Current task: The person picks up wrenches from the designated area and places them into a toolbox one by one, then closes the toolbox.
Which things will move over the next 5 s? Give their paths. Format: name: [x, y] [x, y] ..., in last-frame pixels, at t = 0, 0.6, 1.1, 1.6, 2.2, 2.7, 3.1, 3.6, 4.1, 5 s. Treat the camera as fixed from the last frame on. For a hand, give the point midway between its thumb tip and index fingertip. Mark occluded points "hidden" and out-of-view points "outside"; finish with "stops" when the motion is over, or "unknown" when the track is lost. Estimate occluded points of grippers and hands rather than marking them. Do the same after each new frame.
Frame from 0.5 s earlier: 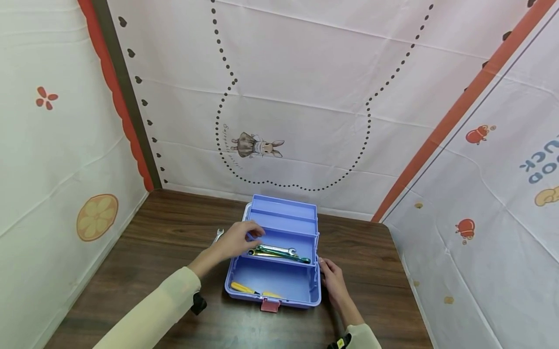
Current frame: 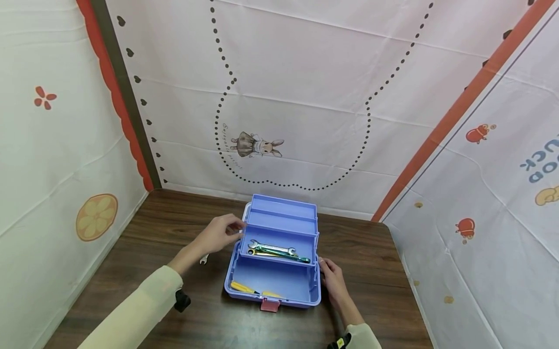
small silver open-end wrench: [205, 258] [205, 258] [205, 258] [213, 244] [214, 241] [215, 242] [214, 243] [214, 242] [215, 236] [236, 232]
left hand: [239, 233] [213, 231] [209, 234] [211, 239] [209, 240] [210, 243] [209, 244] [208, 243] [209, 238] [233, 233]

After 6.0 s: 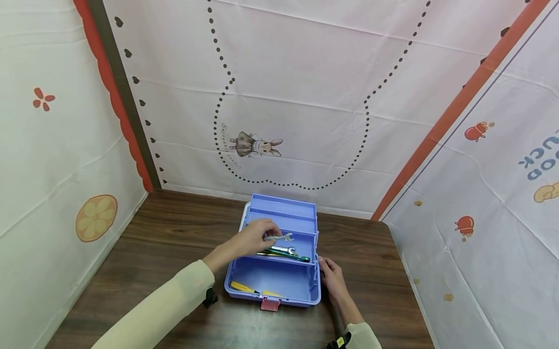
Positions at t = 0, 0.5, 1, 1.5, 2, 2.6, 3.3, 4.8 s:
small silver open-end wrench: [276, 238] [284, 243] [289, 246] [288, 249] [288, 247] stops
left hand: [274, 241] [284, 246] [290, 250] [290, 253] [291, 252] [289, 252] [288, 251] [240, 224]

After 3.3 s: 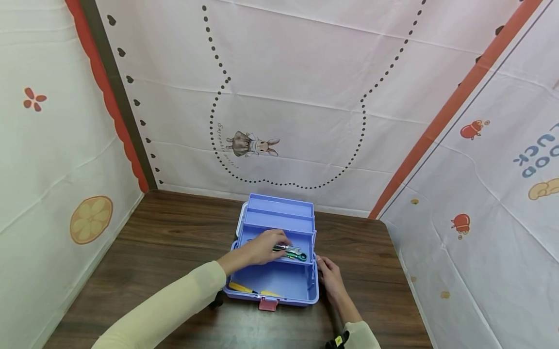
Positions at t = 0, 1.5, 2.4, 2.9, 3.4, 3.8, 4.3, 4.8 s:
left hand: [286, 251] [237, 224] [226, 222] [234, 227] [235, 227] [235, 226] [235, 221] [233, 218]
right hand: [312, 258] [312, 259] [314, 243] [310, 239] [310, 239] [310, 237] [313, 235] [315, 233]

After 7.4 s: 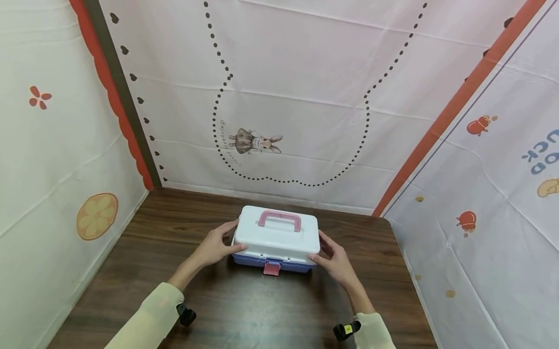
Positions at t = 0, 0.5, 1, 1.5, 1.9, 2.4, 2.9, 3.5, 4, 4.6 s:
right hand: [311, 243] [309, 244] [310, 248] [307, 271] [284, 273] [274, 272] [273, 276] [275, 266] stops

